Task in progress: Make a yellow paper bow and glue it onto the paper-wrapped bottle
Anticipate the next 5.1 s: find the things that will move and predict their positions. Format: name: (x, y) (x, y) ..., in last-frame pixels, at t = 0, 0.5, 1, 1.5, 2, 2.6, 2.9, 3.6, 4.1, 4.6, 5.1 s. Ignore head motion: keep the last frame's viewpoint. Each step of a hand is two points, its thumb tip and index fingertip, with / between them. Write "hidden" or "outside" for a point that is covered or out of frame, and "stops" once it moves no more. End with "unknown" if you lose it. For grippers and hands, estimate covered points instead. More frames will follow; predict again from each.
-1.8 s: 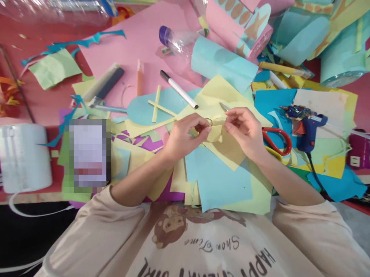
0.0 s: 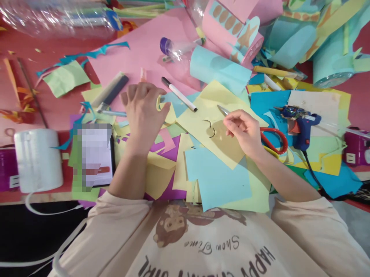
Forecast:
large yellow paper sheet: (213, 122) (213, 122) (215, 126) (155, 79) (176, 100) (216, 161) (215, 155) (215, 161) stops
red and yellow scissors: (263, 136) (250, 130) (252, 128) (258, 125) (259, 128) (256, 130) stops
white marker with black cap: (179, 94) (166, 77) stops
left hand: (170, 104)/(166, 99) (186, 113)/(191, 100) (183, 108)/(179, 109) (93, 71)/(85, 65) (142, 71)/(143, 80) (195, 126)/(199, 117) (219, 177)/(227, 159) (215, 164)/(217, 146) stops
right hand: (226, 119)/(227, 125) (232, 120)/(230, 117) (233, 119)/(229, 116) (241, 113)/(237, 110) (244, 110)/(238, 109) (231, 123)/(221, 120) (233, 125)/(219, 122) (224, 147)/(218, 130) (215, 160)/(216, 135) (216, 158)/(216, 138) (216, 158)/(215, 142)

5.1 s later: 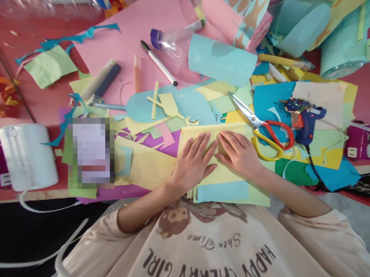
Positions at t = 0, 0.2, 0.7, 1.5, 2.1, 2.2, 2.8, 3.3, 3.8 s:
right hand: (217, 153)/(216, 137) (217, 153)/(217, 137) (216, 161)/(217, 139) (216, 162)/(218, 140) (222, 148)/(220, 145) (223, 146)/(222, 146) (224, 144)/(217, 138) (224, 142)/(221, 131) (237, 142)/(237, 130)

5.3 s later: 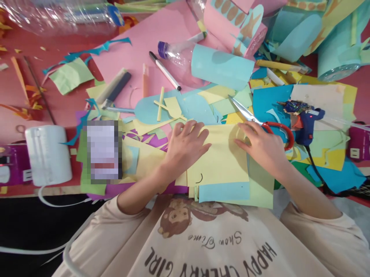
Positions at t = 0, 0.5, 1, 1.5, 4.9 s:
large yellow paper sheet: (217, 154) (220, 152) (220, 114) (214, 84) (210, 69)
red and yellow scissors: (258, 124) (258, 124) (258, 124) (262, 129) (249, 156)
left hand: (206, 141)/(207, 135) (219, 143)/(220, 121) (197, 107)/(198, 102) (175, 97)/(195, 104) (194, 120)/(190, 110)
right hand: (238, 137)/(240, 125) (252, 124)/(249, 119) (265, 124)/(264, 113) (257, 138)/(256, 120) (260, 173)/(237, 158)

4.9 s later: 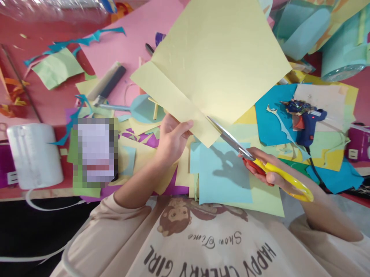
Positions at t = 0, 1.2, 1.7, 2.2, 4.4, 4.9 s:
large yellow paper sheet: (214, 65) (207, 68) (221, 74) (217, 81) (223, 92) (223, 94)
left hand: (195, 121)/(191, 110) (189, 114)/(192, 113) (197, 121)/(196, 116) (199, 123)/(198, 120) (201, 124)/(195, 118) (201, 125)/(196, 120)
right hand: (264, 177)/(239, 159) (255, 174)/(242, 162) (273, 174)/(242, 165) (262, 176)/(237, 162) unknown

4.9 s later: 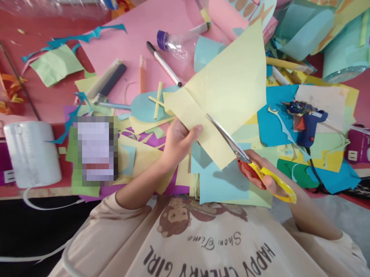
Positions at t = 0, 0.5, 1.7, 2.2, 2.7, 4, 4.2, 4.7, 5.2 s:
large yellow paper sheet: (225, 94) (231, 96) (231, 99) (233, 103) (234, 103) (235, 103) (235, 103) (237, 104) (249, 102)
red and yellow scissors: (247, 160) hidden (245, 160) (246, 163) (241, 159) (240, 160) (239, 160) (238, 160) (260, 165)
left hand: (203, 125)/(197, 119) (209, 133)/(203, 119) (193, 115)/(197, 130) (199, 123)/(197, 130) (202, 124)/(198, 131) (199, 123)/(199, 127) (200, 124)/(201, 126) (200, 123)/(199, 128) (198, 133)/(200, 150)

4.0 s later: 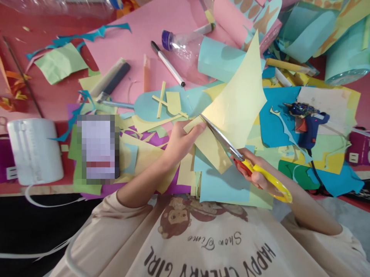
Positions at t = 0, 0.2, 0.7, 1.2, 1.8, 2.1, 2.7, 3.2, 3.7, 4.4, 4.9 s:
large yellow paper sheet: (238, 104) (239, 104) (240, 104) (252, 103) stops
red and yellow scissors: (243, 160) (242, 160) (242, 160) (264, 165) (248, 130) (265, 135) stops
yellow paper strip: hidden hidden hidden (204, 160) (206, 140) (214, 142) (217, 127) (215, 139) (225, 141) (240, 122) (244, 122)
left hand: (202, 123)/(202, 127) (203, 123)/(203, 125) (203, 123)/(202, 127) (202, 132)/(203, 150) (204, 117)/(198, 129) (226, 117)/(207, 132) (217, 120)/(210, 110) (211, 118)/(219, 117) (215, 119)/(216, 117) (217, 120)/(206, 115) (220, 122)/(217, 117)
right hand: (249, 174)/(231, 162) (241, 174)/(230, 160) (247, 172)/(229, 160) (270, 176)/(246, 171) (253, 141)/(253, 126) (223, 147)/(227, 147) (226, 117)/(228, 122) (233, 114)/(227, 120) (223, 127)/(219, 121) (219, 138)/(218, 137) (222, 122)/(226, 139)

